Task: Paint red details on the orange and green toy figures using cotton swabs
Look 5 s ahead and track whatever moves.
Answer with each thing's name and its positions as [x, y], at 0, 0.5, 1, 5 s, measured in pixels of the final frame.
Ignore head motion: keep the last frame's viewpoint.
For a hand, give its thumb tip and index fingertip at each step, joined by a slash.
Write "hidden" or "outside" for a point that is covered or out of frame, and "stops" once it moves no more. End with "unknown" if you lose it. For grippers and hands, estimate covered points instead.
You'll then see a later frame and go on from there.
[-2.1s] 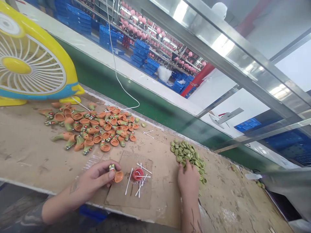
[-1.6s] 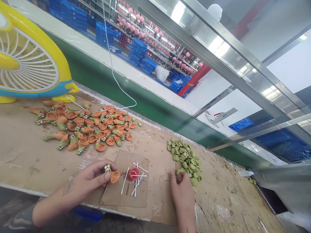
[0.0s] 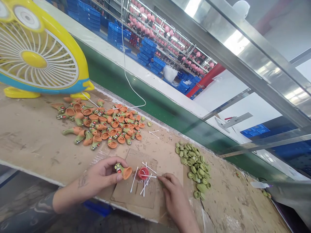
orange and green toy figure: [123, 171] [122, 172] [119, 178] hidden
green oval toy base: [152, 176] [134, 181] [127, 178] hidden
left hand: [124, 175]/[126, 168] [122, 182]/[127, 168] [117, 193]/[124, 172] [65, 131]/[70, 127]
right hand: [168, 188]/[158, 179] [136, 187]/[137, 173] [129, 181]/[127, 173] [186, 178]/[187, 178]

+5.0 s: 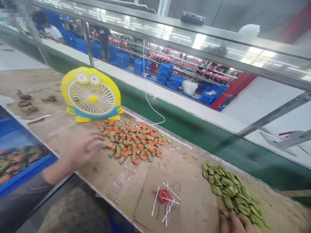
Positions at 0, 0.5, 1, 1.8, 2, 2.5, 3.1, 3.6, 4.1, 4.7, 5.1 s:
orange and green toy figure: hidden [133, 166] [142, 181] [144, 187] [144, 187] [144, 187] [144, 186] [145, 187] [143, 182] [142, 185] [142, 186]
green oval toy base: [225, 213] [208, 205] stops
white cotton swab: [172, 201] [172, 201] [174, 200] [171, 199] [158, 194] [170, 195] [173, 195] [159, 193] [171, 197] [163, 193] [156, 191]
left hand: [103, 145]/[106, 142] [134, 167]/[139, 165] [144, 182]/[146, 171] [145, 189]/[148, 184] [144, 191]/[148, 185] [145, 192]/[148, 187] [144, 193]/[147, 183] [144, 193]/[148, 185] [142, 190]/[149, 177] [141, 195]/[148, 183] [141, 196]/[148, 184]
right hand: [220, 213]/[222, 214] [180, 209]/[179, 200] [173, 195]/[169, 196] [175, 196]/[172, 197] [161, 193]/[157, 192] [172, 192]/[168, 194] [175, 191]/[171, 195] [160, 190]/[155, 194] [173, 193]/[168, 198] [167, 193]/[163, 194] [160, 189]/[155, 193]

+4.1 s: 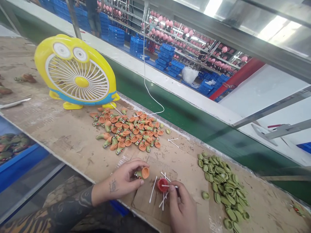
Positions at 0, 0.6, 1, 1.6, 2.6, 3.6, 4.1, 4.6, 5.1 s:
orange and green toy figure: [143, 173] [142, 176] [142, 177] [141, 170] [140, 176] [141, 174] [141, 175] [141, 178] [139, 181]
green oval toy base: [206, 195] [206, 195] [206, 195] [206, 195] [206, 195] [197, 192] [194, 193] [146, 181] [143, 180]
white cotton swab: [170, 186] [163, 184] [156, 182] [170, 187] [156, 179] [169, 185] [169, 185] hidden hidden
left hand: [142, 181]/[149, 168] [141, 185]/[148, 174] [141, 187]/[148, 175] [144, 176]/[145, 170] [144, 181]/[142, 179] [143, 178]/[143, 176] [142, 182]/[144, 177] [142, 190]/[145, 175] [140, 195]/[144, 177]
right hand: [173, 184]/[168, 188] [168, 186]/[163, 185] [161, 181]/[155, 184] [173, 184]/[169, 186] [160, 178]/[155, 180] [197, 195]/[198, 190] [195, 196]/[192, 186] [148, 189]/[149, 178] [145, 186]/[144, 179]

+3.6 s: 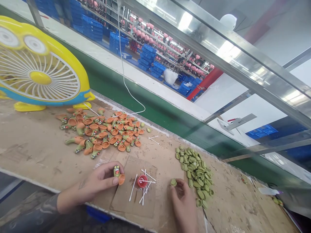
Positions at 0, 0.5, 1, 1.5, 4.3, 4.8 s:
orange and green toy figure: [119, 175] [118, 176] [118, 180] [117, 182] hidden hidden
green oval toy base: [173, 183] [171, 184] [124, 181] [121, 181] hidden hidden
left hand: [120, 178]/[121, 177] [119, 183]/[122, 178] [119, 191]/[123, 176] [116, 197]/[122, 178] [83, 130]/[81, 130] [113, 168]/[112, 159]
right hand: [174, 186]/[175, 181] [173, 187]/[170, 178] [125, 188]/[127, 178] [123, 187]/[123, 179] unknown

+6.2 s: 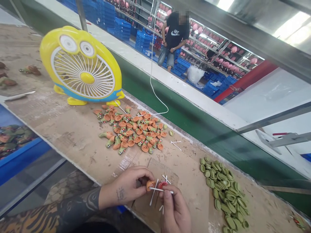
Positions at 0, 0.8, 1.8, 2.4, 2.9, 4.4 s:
orange and green toy figure: [150, 185] [151, 183] [148, 179] [147, 177] [147, 180] [145, 175]
white cotton swab: [162, 190] [174, 192] [173, 191] [176, 194] [169, 191] [172, 189]
left hand: [149, 188]/[154, 185] [147, 186]/[156, 183] [143, 183]/[152, 177] [147, 185]/[150, 173] [146, 189]/[153, 178] [149, 180]/[148, 174]
right hand: [167, 191]/[161, 190] [178, 192]/[173, 192] [176, 191]/[171, 190] [181, 194]/[175, 194] [175, 194]/[169, 191] [179, 191]/[172, 190]

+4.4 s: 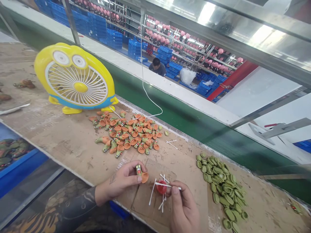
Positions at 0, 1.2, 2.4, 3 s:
green oval toy base: hidden hidden [193, 173] [148, 182]
left hand: [144, 178]/[145, 174] [143, 175]/[145, 176] [145, 177]/[146, 174] [142, 189]/[145, 175]
right hand: [174, 186]/[169, 186] [173, 184]/[167, 186] [197, 176]/[191, 168] [150, 187]/[147, 177]

